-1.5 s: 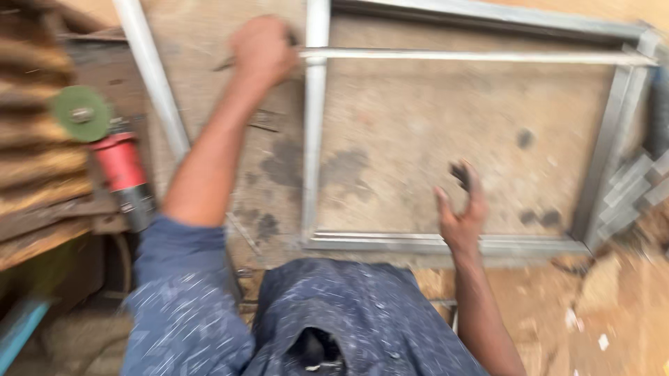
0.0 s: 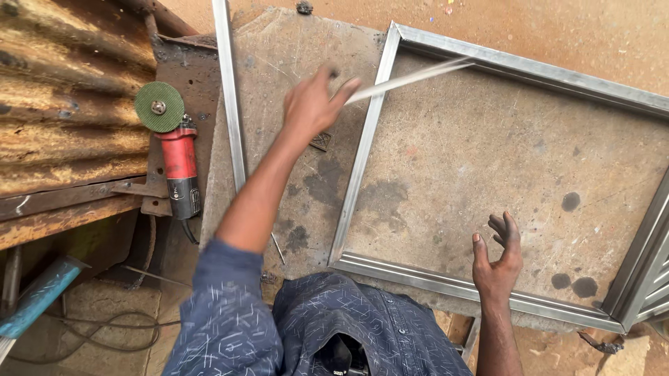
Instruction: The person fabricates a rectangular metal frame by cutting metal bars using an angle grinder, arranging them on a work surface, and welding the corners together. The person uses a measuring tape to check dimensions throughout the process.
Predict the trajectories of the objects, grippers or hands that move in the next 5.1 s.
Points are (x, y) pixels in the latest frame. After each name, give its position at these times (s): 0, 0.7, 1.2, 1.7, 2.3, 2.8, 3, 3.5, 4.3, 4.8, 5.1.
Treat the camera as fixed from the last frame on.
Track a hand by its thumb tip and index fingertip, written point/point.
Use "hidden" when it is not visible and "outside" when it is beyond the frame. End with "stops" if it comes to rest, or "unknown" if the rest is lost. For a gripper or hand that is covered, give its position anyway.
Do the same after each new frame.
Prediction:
white tape measure: (328, 90) (280, 179) stops
red angle grinder with green disc: (178, 154) (187, 120) (160, 153) (308, 285) (495, 355) outside outside outside (516, 350) (460, 369) (404, 374)
square steel tube: (365, 144) (365, 144) (365, 144) (365, 144) (365, 144) (365, 144) (365, 144) (335, 104) (242, 311) (205, 325) (232, 311)
left hand: (355, 87)/(333, 77) (181, 121)/(144, 114) (181, 183)/(153, 176) outside/(301, 346) outside outside/(486, 372) (440, 178)/(424, 151) (353, 113)/(335, 101) (256, 322)/(246, 314) (202, 360)/(198, 356) (221, 339)/(213, 333)
right hand: (477, 237)/(506, 212) (530, 257)/(567, 242) (591, 314)/(620, 297) outside/(324, 341) outside outside outside outside outside/(504, 373) outside outside

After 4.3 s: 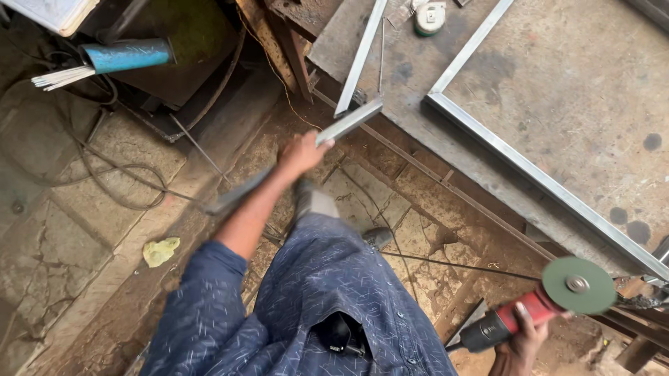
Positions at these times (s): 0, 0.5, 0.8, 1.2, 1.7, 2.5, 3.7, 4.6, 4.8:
red angle grinder with green disc: (531, 308) (463, 295) (401, 271) (408, 256) (389, 233) (369, 180) stops
square steel tube: (296, 157) (248, 143) (266, 144) (242, 92) (275, 148) (286, 155) (285, 160) stops
square steel tube: (370, 31) (370, 31) (370, 31) (304, 18) (236, 8) stops
left hand: (330, 140)/(315, 141) (268, 144)/(258, 148) (290, 142)/(279, 142) (268, 90)/(258, 89) (298, 148)/(291, 148) (307, 156)/(305, 158) (306, 161)/(302, 164) stops
right hand: (520, 307)/(527, 303) (448, 290)/(462, 283) (388, 268)/(403, 263) (392, 256)/(407, 254) (368, 231)/(399, 225) (347, 182)/(379, 181) stops

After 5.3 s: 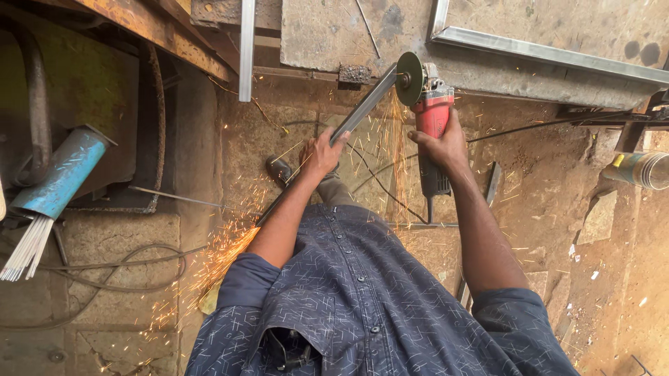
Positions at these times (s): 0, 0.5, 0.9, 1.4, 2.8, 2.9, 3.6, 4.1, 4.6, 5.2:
red angle grinder with green disc: (433, 117) (432, 140) (428, 106) (421, 99) (419, 93) (419, 91) (420, 92) (423, 125) (416, 120) (396, 145)
square steel tube: (327, 144) (312, 143) (258, 128) (257, 125) (252, 121) (253, 121) (254, 120) (267, 131) (283, 129) (293, 132)
left hand: (347, 134)/(335, 134) (331, 131)/(320, 131) (294, 121)/(276, 108) (285, 123)/(271, 104) (282, 117)/(269, 102) (282, 117)/(269, 101) (283, 117)/(270, 103) (292, 128)/(273, 103) (299, 116)/(290, 124) (306, 126)/(297, 136)
right hand: (412, 136)/(440, 114) (417, 156)/(439, 128) (418, 126)/(426, 100) (411, 121)/(421, 90) (408, 117)/(421, 82) (409, 116)/(421, 84) (407, 117)/(420, 81) (412, 141)/(421, 117) (414, 128)/(410, 116) (382, 149)/(398, 127)

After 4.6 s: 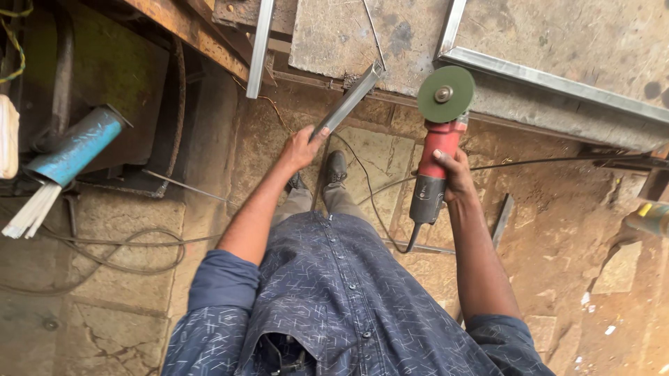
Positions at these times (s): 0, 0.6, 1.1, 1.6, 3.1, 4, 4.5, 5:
red angle grinder with green disc: (439, 148) (416, 170) (392, 162) (392, 163) (396, 161) (395, 148) (428, 162) (437, 126)
square steel tube: (309, 141) (318, 145) (324, 143) (325, 143) (325, 142) (325, 140) (318, 130) (227, 68)
left hand: (327, 131)/(317, 138) (332, 141)/(322, 149) (334, 143)/(324, 149) (334, 145)/(324, 152) (334, 144)/(324, 148) (336, 141)/(324, 146) (329, 135)/(313, 122) (282, 58)/(276, 51)
right hand: (436, 156)/(434, 143) (402, 172)/(421, 153) (376, 170)/(400, 151) (377, 169)/(400, 152) (381, 169)/(407, 144) (380, 157)/(406, 132) (418, 160)/(431, 142) (433, 125)/(431, 119)

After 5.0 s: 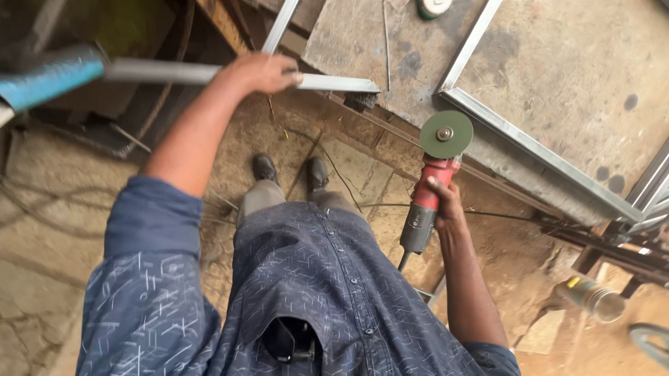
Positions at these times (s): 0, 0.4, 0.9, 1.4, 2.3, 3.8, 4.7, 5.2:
red angle grinder with green disc: (434, 182) (430, 135) (414, 128) (413, 122) (411, 124) (386, 172) (386, 41) outside
square steel tube: (243, 76) (266, 53) (269, 43) (268, 43) (270, 46) (288, 145) (315, 116) (298, 6)
left hand: (304, 82)/(297, 72) (308, 73)/(282, 59) (309, 65)/(290, 48) (308, 67)/(283, 51) (310, 74)/(284, 53) (299, 147)/(285, 140) (327, 149)/(307, 106) (327, 45)/outside
right hand: (432, 182)/(428, 173) (418, 148)/(436, 120) (403, 143)/(421, 115) (401, 139)/(421, 108) (399, 140)/(426, 110) (374, 185)/(420, 147) (398, 48)/(381, 43) outside

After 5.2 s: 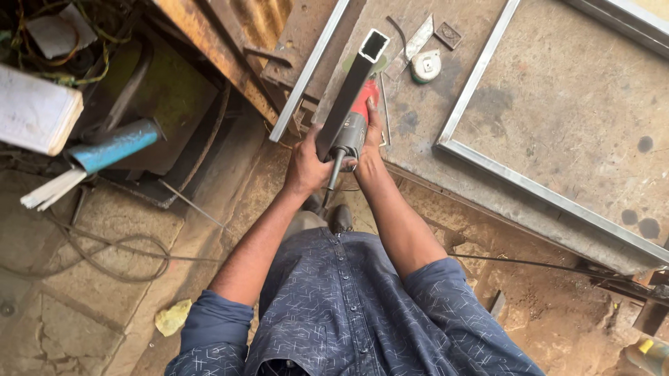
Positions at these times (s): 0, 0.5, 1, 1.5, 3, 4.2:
red angle grinder with green disc: (363, 104) (359, 100) (360, 107) (346, 103) (360, 71) (360, 71)
square steel tube: (328, 136) (336, 136) (295, 159) (268, 144) (463, 59) (459, 80)
left hand: (354, 161)/(330, 127) (348, 154)/(339, 118) (311, 169)/(308, 142) (288, 154)/(282, 149) (478, 52)/(465, 41) (462, 99)/(447, 83)
right hand: (371, 97)/(347, 101) (376, 102)/(347, 102) (334, 128)/(341, 125) (318, 125)/(358, 116) (473, 188)/(474, 166) (473, 187)/(472, 164)

